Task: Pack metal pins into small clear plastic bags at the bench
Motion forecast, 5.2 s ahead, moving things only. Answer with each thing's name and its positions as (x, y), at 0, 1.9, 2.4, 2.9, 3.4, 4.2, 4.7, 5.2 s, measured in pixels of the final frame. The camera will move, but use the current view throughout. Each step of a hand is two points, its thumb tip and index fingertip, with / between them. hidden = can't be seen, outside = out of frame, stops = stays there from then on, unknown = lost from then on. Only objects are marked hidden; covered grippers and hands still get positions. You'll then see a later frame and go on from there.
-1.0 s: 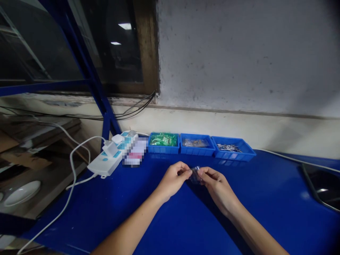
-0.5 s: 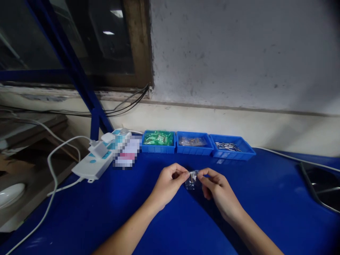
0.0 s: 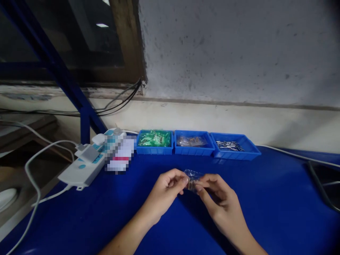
small clear bag of pins: (192, 181) (192, 193) (193, 195) (180, 175) (200, 183) (196, 177) (192, 184) (190, 181)
left hand: (188, 178)/(190, 182) (189, 182)/(189, 185) (190, 184)/(191, 186) (177, 169)/(179, 170) (199, 194)/(200, 196) (198, 195)/(199, 191) (188, 180)/(193, 180) (183, 172)/(191, 184)

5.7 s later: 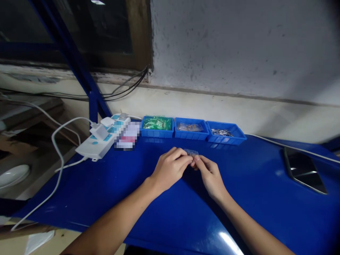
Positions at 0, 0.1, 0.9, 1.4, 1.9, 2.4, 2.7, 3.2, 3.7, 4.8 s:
small clear bag of pins: (192, 154) (193, 152) (188, 149) (196, 156) (193, 154) (188, 161) (185, 166) (192, 152) (188, 157) (199, 156)
left hand: (189, 161)/(194, 163) (190, 161)/(194, 164) (182, 151)/(186, 149) (185, 158)/(191, 163) (182, 156)/(190, 163) (186, 161)/(189, 151) (183, 167)/(185, 161) (185, 160)/(189, 160) (184, 153)/(187, 154) (192, 163)/(200, 162)
right hand: (195, 156)/(190, 164) (196, 157)/(190, 161) (196, 158)/(196, 167) (200, 156)/(196, 167) (200, 152)/(192, 166) (193, 157)/(194, 161) (189, 160)/(189, 165) (196, 157)/(196, 159) (194, 161)/(192, 159) (199, 154)/(199, 161)

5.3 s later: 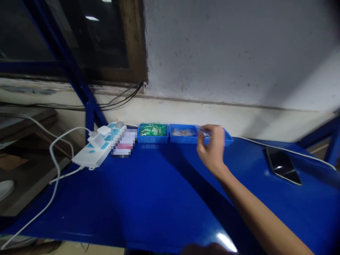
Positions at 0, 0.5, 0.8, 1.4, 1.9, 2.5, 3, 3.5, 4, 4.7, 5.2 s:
blue plastic tray: (184, 134) (184, 134) (185, 133) (189, 148) (186, 159) (192, 141) (195, 142) (191, 148) (185, 148) (191, 133) (191, 131)
blue plastic tray: (222, 137) (222, 137) (220, 134) (233, 138) (234, 152) (229, 128) (235, 136) (232, 142) (231, 150) (230, 152) (249, 136)
bunch of filled clear bags: (183, 132) (183, 132) (184, 131) (189, 146) (184, 160) (192, 146) (202, 152) (201, 158) (191, 172) stops
bunch of loose metal pins: (212, 135) (212, 135) (214, 134) (223, 138) (223, 158) (215, 146) (224, 151) (219, 153) (220, 160) (223, 178) (223, 178)
right hand: (200, 137)/(200, 133) (199, 149)/(204, 140) (202, 144)/(208, 135) (217, 143)/(218, 146) (235, 167)/(242, 167) (226, 156)/(226, 150) (237, 159)/(236, 153) (231, 160)/(240, 153) (233, 165)/(243, 162) (237, 169)/(241, 158) (259, 141)/(258, 143)

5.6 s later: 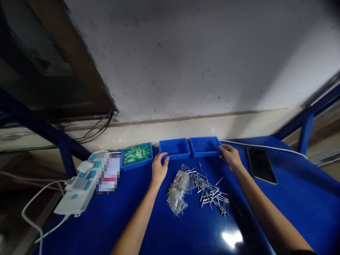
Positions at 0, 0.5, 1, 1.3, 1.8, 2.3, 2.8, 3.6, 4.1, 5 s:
blue plastic tray: (137, 157) (137, 157) (140, 159) (143, 157) (136, 189) (178, 207) (183, 195) (158, 178) (152, 183) (146, 157)
bunch of green plastic bags: (137, 154) (137, 154) (139, 156) (143, 154) (139, 183) (190, 194) (197, 188) (188, 194) (190, 201) (184, 203)
left hand: (167, 157)/(167, 152) (146, 161)/(139, 152) (135, 166)/(123, 156) (139, 167)/(125, 150) (136, 201)/(116, 190) (173, 228)/(196, 201) (186, 228)/(204, 222) (143, 193)/(170, 189) (140, 198)/(157, 190) (140, 167)/(140, 154)
right hand: (217, 145)/(218, 145) (221, 146)/(225, 145) (173, 157)/(175, 153) (176, 156)/(179, 155) (179, 162)/(182, 153) (182, 212)/(195, 180) (184, 194)/(187, 172) (197, 194)/(201, 183) (195, 209)/(207, 182) (183, 229)/(188, 204)

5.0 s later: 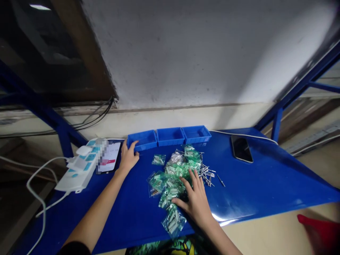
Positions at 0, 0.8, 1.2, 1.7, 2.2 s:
bunch of green plastic bags: (176, 181) (178, 176) (182, 174) (176, 185) (176, 185)
left hand: (136, 151)/(137, 140) (163, 208)/(166, 198) (168, 183)/(167, 172) (161, 142)/(159, 131) (158, 144)/(157, 132)
right hand: (175, 197)/(180, 178) (187, 187)/(189, 179) (173, 191)/(175, 179) (180, 141)/(182, 129) (177, 143)/(180, 130)

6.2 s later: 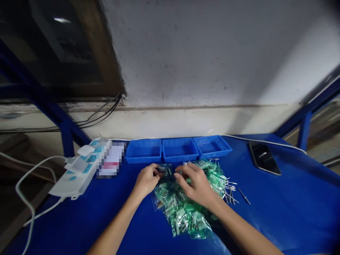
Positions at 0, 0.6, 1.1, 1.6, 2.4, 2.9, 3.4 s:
small green bag of parts: (165, 171) (176, 166) (169, 168) (176, 170) (179, 168) (159, 160) (146, 153)
left hand: (162, 173)/(161, 170) (165, 175)/(174, 171) (164, 168)/(165, 170) (169, 178)/(175, 176) (177, 186)/(181, 173) (156, 163)/(158, 160) (151, 157)/(142, 144)
right hand: (178, 174)/(175, 172) (179, 169)/(179, 174) (180, 179)/(172, 172) (181, 175)/(176, 172) (182, 168)/(180, 174) (183, 185)/(169, 174) (185, 178)/(180, 178)

